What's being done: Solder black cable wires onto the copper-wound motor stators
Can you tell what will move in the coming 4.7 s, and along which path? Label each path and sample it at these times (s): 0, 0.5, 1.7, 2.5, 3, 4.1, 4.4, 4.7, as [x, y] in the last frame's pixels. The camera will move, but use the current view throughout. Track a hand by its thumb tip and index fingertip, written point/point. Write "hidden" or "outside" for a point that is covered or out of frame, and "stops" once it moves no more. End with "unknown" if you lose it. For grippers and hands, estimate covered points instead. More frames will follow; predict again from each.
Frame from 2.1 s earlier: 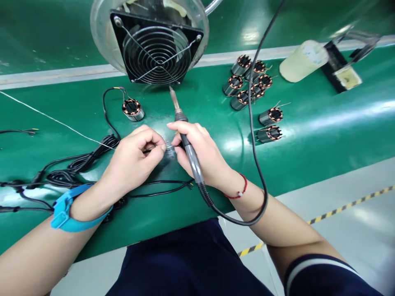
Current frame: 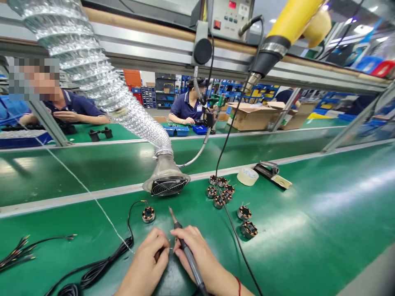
soldering iron: [187, 251] [190, 251] outside [184, 251] [184, 247] [183, 251] [182, 252] [181, 255]
left hand: [169, 247]/[169, 260] [163, 248]/[164, 256] [165, 256]/[164, 264] [164, 253]/[165, 261] [165, 249]/[162, 248] [165, 251]/[160, 256] [170, 251]/[162, 259] [165, 245]/[164, 256]
right hand: [183, 251]/[172, 237] [183, 250]/[174, 232] [197, 286]/[192, 275] [179, 253]/[168, 235] [178, 249]/[169, 234] [177, 255]/[168, 234] [176, 256]/[167, 235] [173, 252]/[166, 235]

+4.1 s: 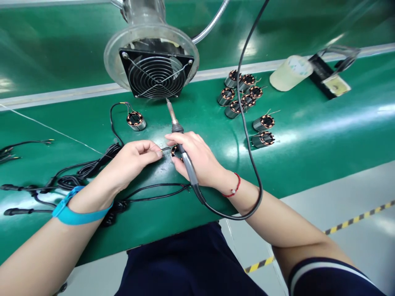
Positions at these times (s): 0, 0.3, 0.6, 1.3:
soldering iron: [184, 155] [183, 155] [182, 157] [211, 141]
copper-wound motor stator: [176, 153] [175, 153] [174, 152] [149, 138]
black cable: [162, 150] [159, 152] [160, 152] [126, 132]
left hand: [164, 154]/[158, 158] [169, 154]/[161, 160] [161, 149]/[163, 158] [141, 128]/[136, 123]
right hand: [177, 157]/[165, 139] [176, 158]/[163, 140] [172, 155]/[162, 140] [197, 140]/[192, 119]

